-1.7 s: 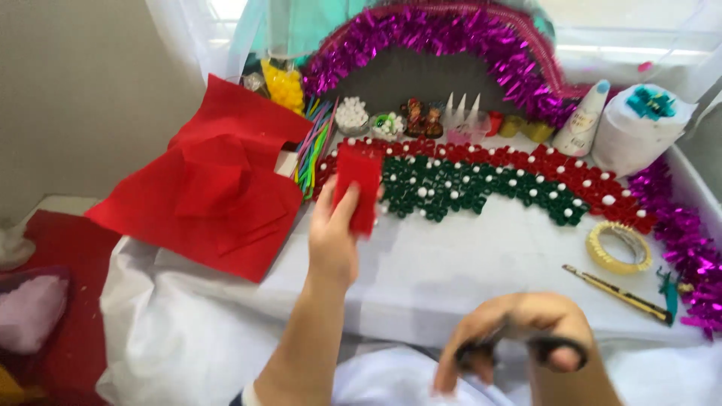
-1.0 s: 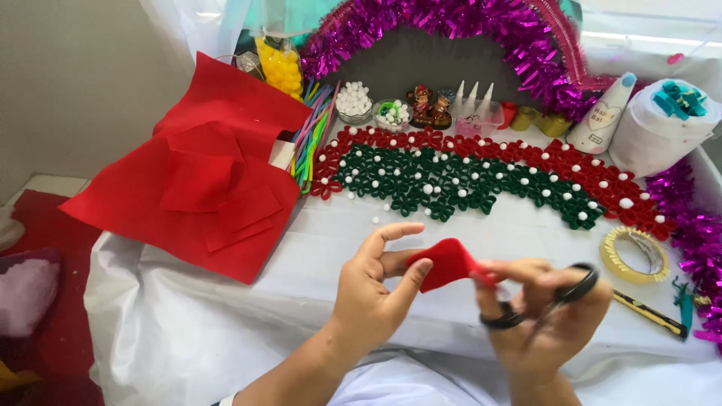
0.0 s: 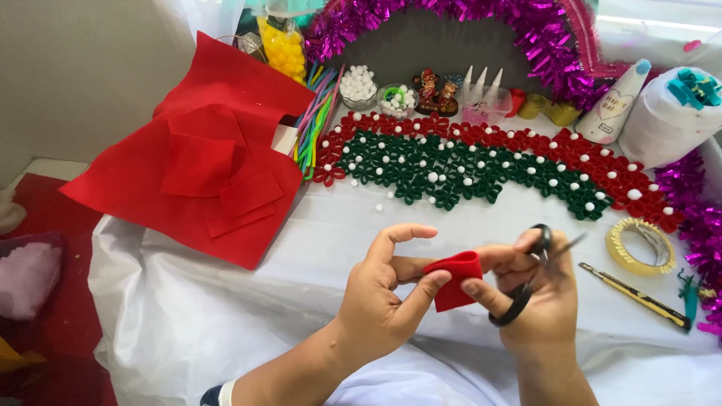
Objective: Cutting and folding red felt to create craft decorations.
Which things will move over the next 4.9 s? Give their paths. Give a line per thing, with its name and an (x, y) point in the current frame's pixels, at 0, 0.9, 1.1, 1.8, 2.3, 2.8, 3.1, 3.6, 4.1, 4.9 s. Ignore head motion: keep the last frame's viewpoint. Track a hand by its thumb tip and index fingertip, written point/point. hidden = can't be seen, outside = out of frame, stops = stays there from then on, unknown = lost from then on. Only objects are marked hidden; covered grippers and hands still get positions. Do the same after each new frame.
small red felt rectangle: (455, 279) (458, 279) (453, 276) (454, 258) (447, 276) (437, 289) (447, 297) (456, 299) (456, 299) (460, 292)
black-handled scissors: (539, 268) (559, 273) (550, 274) (568, 289) (530, 261) (531, 264) (532, 240) stops
left hand: (440, 282)/(426, 232) (444, 287)/(427, 233) (441, 282)/(420, 233) (438, 288)/(419, 230) (430, 262)/(433, 252) (411, 265)/(435, 252) (446, 280)/(446, 265) (446, 278)/(452, 261) (442, 275)/(449, 255) (452, 311)/(458, 283)
right hand: (471, 292)/(524, 247) (479, 292)/(529, 248) (475, 289)/(519, 249) (489, 292)/(545, 256) (477, 281)/(497, 233) (538, 283)/(542, 252) (513, 233)/(519, 217) (474, 283)/(484, 270) (475, 281)/(487, 265) (471, 316)/(474, 286)

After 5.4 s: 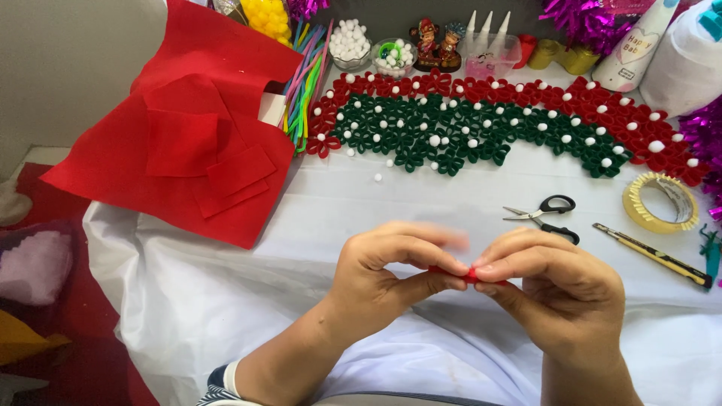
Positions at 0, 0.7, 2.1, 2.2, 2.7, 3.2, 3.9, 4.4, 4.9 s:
small red felt rectangle: (469, 275) (452, 262) (467, 228) (468, 227) (460, 243) (454, 242) (461, 247) (468, 287) (455, 274)
left hand: (458, 288)/(457, 271) (454, 298)/(465, 294) (449, 273)/(457, 249) (450, 271)/(456, 246) (450, 267)/(456, 262) (449, 265)/(436, 261) (440, 267)/(441, 245) (422, 281)/(435, 275) (447, 281)/(443, 245)
right hand: (480, 291)/(485, 276) (534, 278)/(519, 244) (472, 285)/(482, 249) (473, 276)/(481, 244) (468, 270)/(483, 264) (485, 288)/(493, 266) (474, 270)/(477, 232) (509, 292)/(493, 273) (476, 298)/(487, 276)

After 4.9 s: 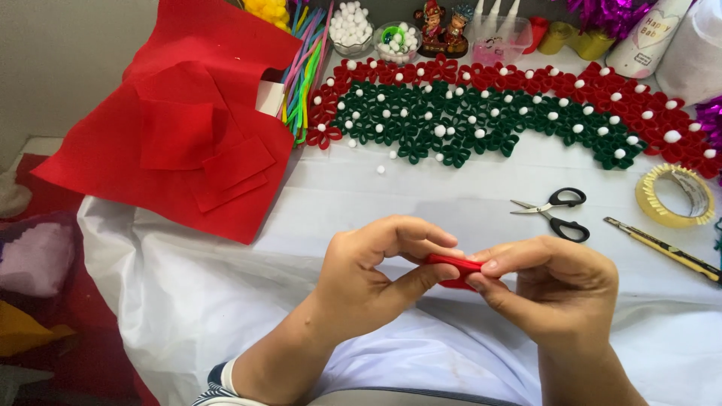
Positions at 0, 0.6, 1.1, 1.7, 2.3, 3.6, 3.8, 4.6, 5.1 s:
small red felt rectangle: (460, 271) (468, 267) (470, 269) (464, 276) (462, 280) (466, 269) (470, 269) (465, 252) (466, 301)
left hand: (451, 278)/(447, 241) (439, 296)/(448, 219) (454, 280)/(424, 271) (464, 289)/(426, 285) (465, 303)/(441, 306) (451, 291)/(438, 281) (450, 298)/(453, 268) (441, 260)/(448, 255) (467, 320)/(467, 281)
right hand: (482, 295)/(493, 272) (470, 276)/(490, 294) (483, 310)/(533, 265) (478, 285)/(487, 274) (478, 289)/(486, 277) (477, 291)/(490, 275) (482, 286)/(495, 272) (476, 258)/(481, 252) (471, 282)/(467, 279)

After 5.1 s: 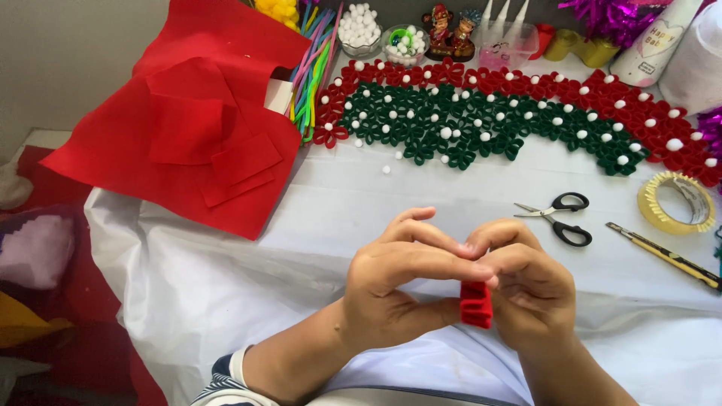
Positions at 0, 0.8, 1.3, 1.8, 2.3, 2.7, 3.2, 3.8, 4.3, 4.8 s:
small red felt rectangle: (476, 300) (469, 302) (463, 262) (457, 267) (466, 266) (462, 286) (465, 291) (468, 286) (470, 282) (476, 275)
left hand: (478, 319)/(480, 279) (469, 303)/(444, 295) (454, 287)/(444, 201) (456, 276)/(457, 227) (457, 272)/(463, 237) (441, 268)/(466, 250) (459, 269)/(462, 252) (438, 274)/(467, 254) (444, 281)/(470, 254) (462, 282)/(475, 263)
right hand: (481, 281)/(476, 278) (464, 286)/(462, 282) (469, 293)/(474, 280) (468, 312)/(486, 238) (487, 279)/(494, 255) (492, 283)/(490, 272) (498, 291)/(494, 264) (500, 267)/(491, 259) (499, 276)/(491, 253) (492, 294)/(493, 259)

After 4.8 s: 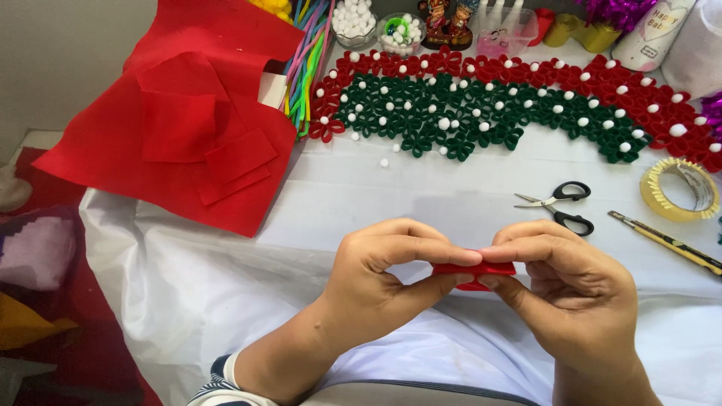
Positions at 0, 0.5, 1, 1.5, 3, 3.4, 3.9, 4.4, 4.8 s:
small red felt rectangle: (474, 273) (476, 272) (477, 255) (478, 267) (481, 228) (483, 251) (490, 260) (487, 253) (494, 290)
left hand: (459, 280)/(472, 261) (465, 276)/(473, 254) (469, 265)/(470, 246) (452, 280)/(459, 260) (461, 261)/(467, 251) (463, 266)/(466, 260) (467, 288)/(476, 288) (459, 277)/(460, 248) (451, 291)/(461, 280)
right hand: (491, 292)/(491, 257) (493, 278)/(499, 257) (486, 263)/(495, 246) (490, 276)/(500, 264) (498, 254)/(498, 249) (485, 259)/(499, 258) (499, 285)/(542, 277) (494, 275)/(506, 239) (525, 300)/(513, 287)

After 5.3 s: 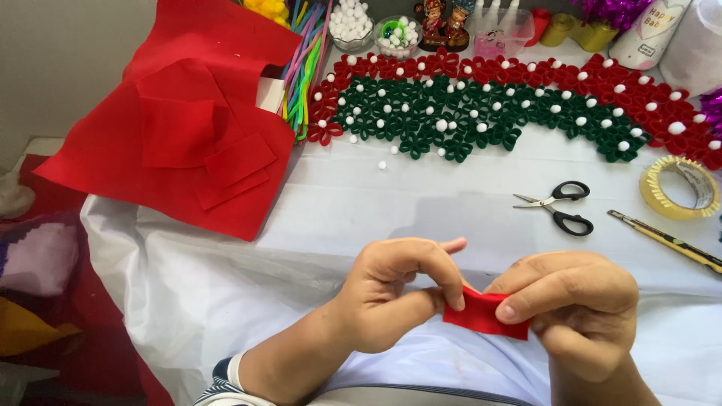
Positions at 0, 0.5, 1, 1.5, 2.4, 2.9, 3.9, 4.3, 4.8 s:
small red felt rectangle: (485, 312) (483, 294) (466, 301) (462, 305) (460, 306) (469, 304) (475, 237) (466, 279) (476, 243)
left hand: (428, 300)/(447, 299) (464, 298)/(436, 298) (477, 317)/(409, 305) (479, 326)/(468, 309) (483, 324)/(455, 335) (474, 316)/(437, 294) (424, 263)/(432, 183) (461, 281)/(479, 225) (422, 237)/(415, 174)
right hand: (543, 337)/(507, 315) (498, 310)/(508, 270) (487, 293)/(483, 285) (470, 294)/(469, 289) (473, 293)/(468, 288) (486, 291)/(485, 282) (538, 227)/(526, 215) (498, 261)/(525, 226) (521, 235)/(550, 219)

